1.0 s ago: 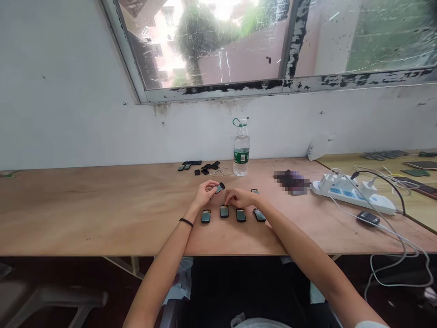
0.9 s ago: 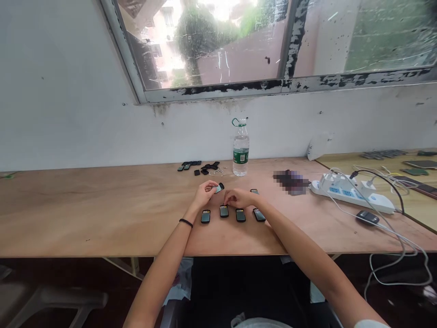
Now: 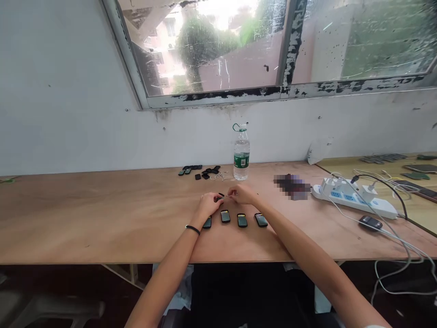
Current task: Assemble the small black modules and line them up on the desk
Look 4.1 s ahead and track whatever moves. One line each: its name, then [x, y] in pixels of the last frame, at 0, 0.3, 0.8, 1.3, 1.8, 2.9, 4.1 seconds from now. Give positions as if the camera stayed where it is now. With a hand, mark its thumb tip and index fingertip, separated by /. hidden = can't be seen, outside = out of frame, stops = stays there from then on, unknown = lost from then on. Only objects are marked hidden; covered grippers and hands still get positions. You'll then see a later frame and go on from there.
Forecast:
left hand: [222, 200]/[223, 198] [224, 202]/[223, 199] [228, 206]/[227, 204] [228, 210]/[228, 210] [237, 203]/[237, 202] [242, 203]/[238, 204] [244, 200]/[239, 200]

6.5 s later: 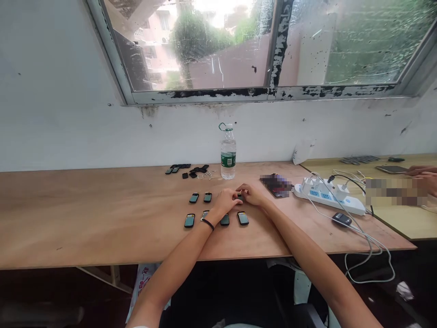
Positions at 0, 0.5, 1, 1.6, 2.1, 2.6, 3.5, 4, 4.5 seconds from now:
small black module with screen: [206, 216] [206, 216] [206, 216] [206, 216] [206, 216] [206, 216] [203, 228] [204, 224] [205, 219]
left hand: [241, 201]/[238, 201] [197, 223]/[192, 223] [187, 228]/[191, 224] [188, 228]/[190, 226] [191, 227]/[190, 224] [197, 228]/[196, 225] [205, 232]/[204, 230] [204, 230]/[204, 227] [210, 231]/[211, 228]
right hand: [244, 193]/[236, 193] [232, 191]/[225, 193] unknown

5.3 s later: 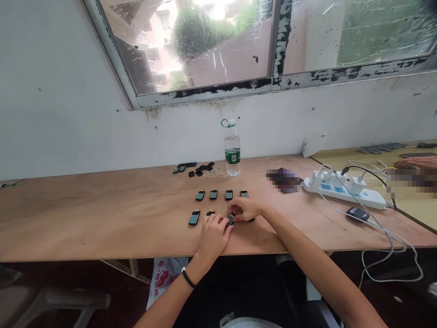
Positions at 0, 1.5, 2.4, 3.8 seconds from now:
left hand: [231, 226]/[230, 224] [232, 227]/[230, 225] [234, 225]/[234, 224] [251, 230]/[250, 229]
right hand: [236, 222]/[232, 216] [233, 221]/[231, 217] [245, 205]/[238, 207] [252, 223]/[249, 222]

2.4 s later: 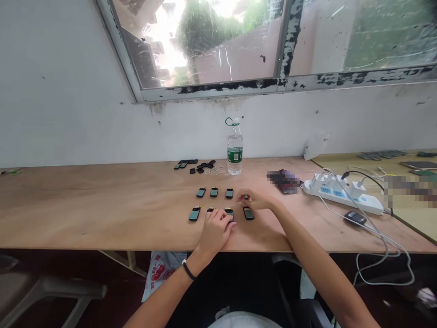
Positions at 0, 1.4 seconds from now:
left hand: [233, 222]/[234, 221] [250, 228]/[248, 227]
right hand: [244, 203]/[237, 204] [251, 221]/[248, 220]

